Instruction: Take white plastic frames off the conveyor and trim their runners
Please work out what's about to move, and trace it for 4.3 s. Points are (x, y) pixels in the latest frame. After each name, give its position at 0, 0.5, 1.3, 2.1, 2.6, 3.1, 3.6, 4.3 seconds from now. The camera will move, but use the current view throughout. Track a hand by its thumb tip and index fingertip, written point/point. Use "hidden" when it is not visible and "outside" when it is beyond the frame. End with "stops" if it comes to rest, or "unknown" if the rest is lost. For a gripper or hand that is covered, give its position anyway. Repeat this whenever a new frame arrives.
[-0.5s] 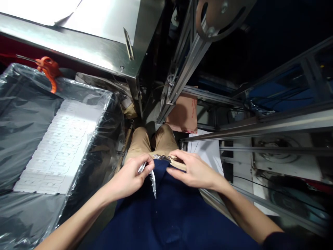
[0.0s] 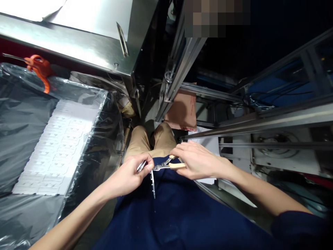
beige-handled cutting nippers: (170, 165) (171, 165) (171, 165) (170, 161) (181, 149) (173, 151) (173, 152) (173, 147)
white plastic frame: (153, 183) (154, 183) (155, 182) (157, 182) (156, 177) (148, 165) stops
stack of white plastic frames: (142, 166) (142, 165) (144, 165) (146, 166) (142, 175) (137, 172) stops
left hand: (155, 164)/(151, 170) (155, 164)/(152, 170) (157, 163)/(153, 169) (159, 162)/(155, 169) (159, 171)/(161, 162) (146, 148)/(157, 149) (147, 150)/(157, 150) (145, 148)/(155, 148)
right hand: (179, 168)/(174, 159) (179, 168)/(177, 161) (181, 168)/(178, 160) (179, 160)/(184, 159) (185, 153)/(189, 155) (178, 156)/(175, 146) (177, 157)/(177, 149) (174, 151)/(177, 150)

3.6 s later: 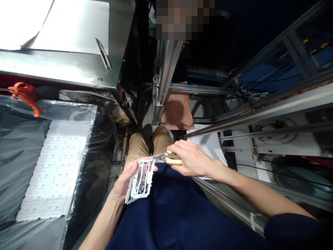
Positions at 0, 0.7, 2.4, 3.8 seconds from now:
beige-handled cutting nippers: (167, 159) (166, 154) (157, 148) (143, 100)
white plastic frame: (143, 178) (142, 177) (121, 149) (72, 69)
stack of white plastic frames: (132, 187) (130, 187) (111, 164) hidden
left hand: (139, 163)/(151, 160) (138, 161)/(149, 157) (109, 132)/(119, 128) (77, 54)/(73, 53)
right hand: (172, 164)/(171, 155) (168, 158)/(171, 157) (148, 158)/(152, 157) (136, 103)/(140, 106)

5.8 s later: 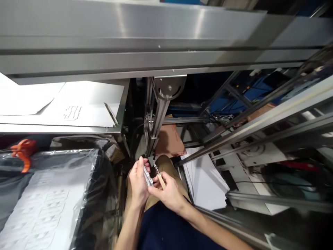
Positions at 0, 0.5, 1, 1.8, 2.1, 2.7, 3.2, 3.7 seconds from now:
beige-handled cutting nippers: (160, 178) (166, 177) (171, 187) (177, 208) (174, 218) (172, 230) (182, 204) (183, 200)
stack of white plastic frames: (148, 176) (155, 185) (160, 195) (150, 201) (148, 191) (147, 197) (156, 207) (159, 205)
white plastic frame: hidden hidden hidden (165, 190) (163, 197) (162, 207) (173, 226) (174, 225)
left hand: (143, 158)/(147, 160) (156, 168)/(155, 161) (156, 174)/(161, 171) (161, 182)/(160, 184) (159, 185)/(159, 190) (158, 193)/(156, 198) (167, 204)/(164, 212) (170, 200)/(168, 208)
right hand: (150, 188)/(154, 182) (157, 189)/(162, 179) (162, 199)/(168, 187) (175, 205)/(173, 203) (171, 214)/(169, 212) (168, 233)/(168, 226) (189, 207)/(187, 199) (194, 200)/(190, 193)

